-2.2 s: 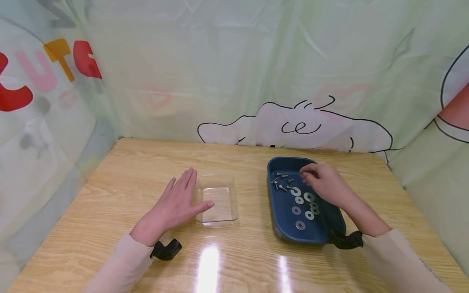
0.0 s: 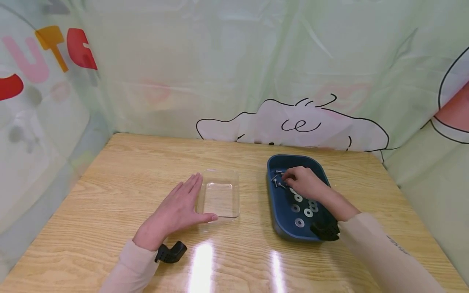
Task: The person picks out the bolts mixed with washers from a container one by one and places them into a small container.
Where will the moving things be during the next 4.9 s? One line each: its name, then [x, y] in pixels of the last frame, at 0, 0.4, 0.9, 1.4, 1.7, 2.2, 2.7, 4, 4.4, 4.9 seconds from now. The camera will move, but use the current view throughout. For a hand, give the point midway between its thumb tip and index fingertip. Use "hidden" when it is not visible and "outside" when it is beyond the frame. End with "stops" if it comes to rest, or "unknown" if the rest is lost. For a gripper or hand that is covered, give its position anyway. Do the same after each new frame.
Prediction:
right hand: [294, 179] [291, 182] [290, 186] [288, 188] [287, 189] [286, 190] [286, 189] stops

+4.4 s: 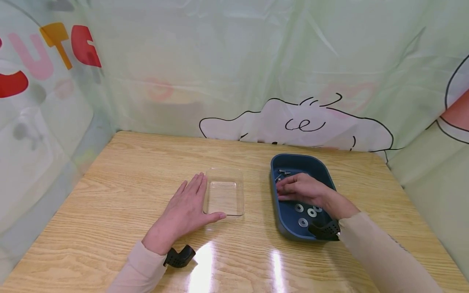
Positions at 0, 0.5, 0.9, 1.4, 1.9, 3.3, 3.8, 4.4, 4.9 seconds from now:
small silver bolt: hidden hidden [278, 191] [277, 183] [270, 175] [231, 181] [226, 185] [218, 192] [220, 192]
right hand: [288, 187] [287, 187] [290, 184] [291, 177] [284, 170] [248, 175] [242, 179] [232, 186] [231, 189]

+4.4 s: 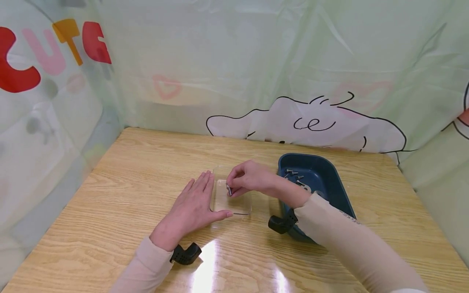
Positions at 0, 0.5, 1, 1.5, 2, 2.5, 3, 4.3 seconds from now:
small silver bolt: [229, 190] [229, 192] [226, 193] [238, 211] stops
right hand: [239, 185] [238, 188] [237, 189] [237, 188] [242, 183] [249, 178] [263, 173] [296, 169]

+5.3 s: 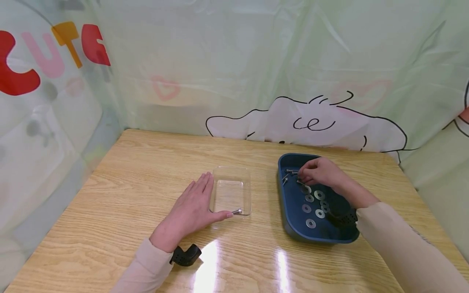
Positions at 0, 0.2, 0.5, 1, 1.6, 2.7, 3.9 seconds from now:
small silver bolt: [300, 182] [300, 182] [299, 183] [293, 194] [290, 204] [289, 208] hidden
right hand: [310, 173] [310, 174] [309, 177] [305, 185] [301, 190] [301, 197] [297, 195]

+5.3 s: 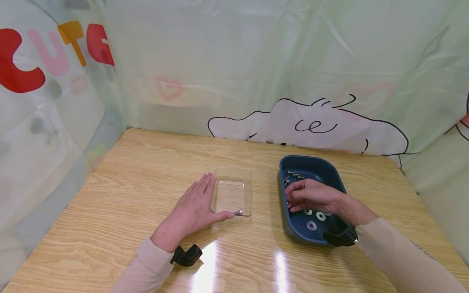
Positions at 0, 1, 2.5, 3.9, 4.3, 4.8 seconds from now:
small silver bolt: [289, 205] [298, 192] [273, 185] [247, 190] hidden hidden
right hand: [297, 197] [302, 188] [273, 182] [244, 187] [239, 190] [235, 195]

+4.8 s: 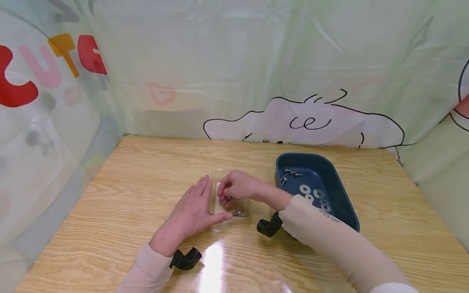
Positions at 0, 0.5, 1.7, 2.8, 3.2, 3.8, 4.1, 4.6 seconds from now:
right hand: [232, 196] [231, 196] [231, 192] [258, 171] [271, 166] [289, 167] [298, 167] [302, 173]

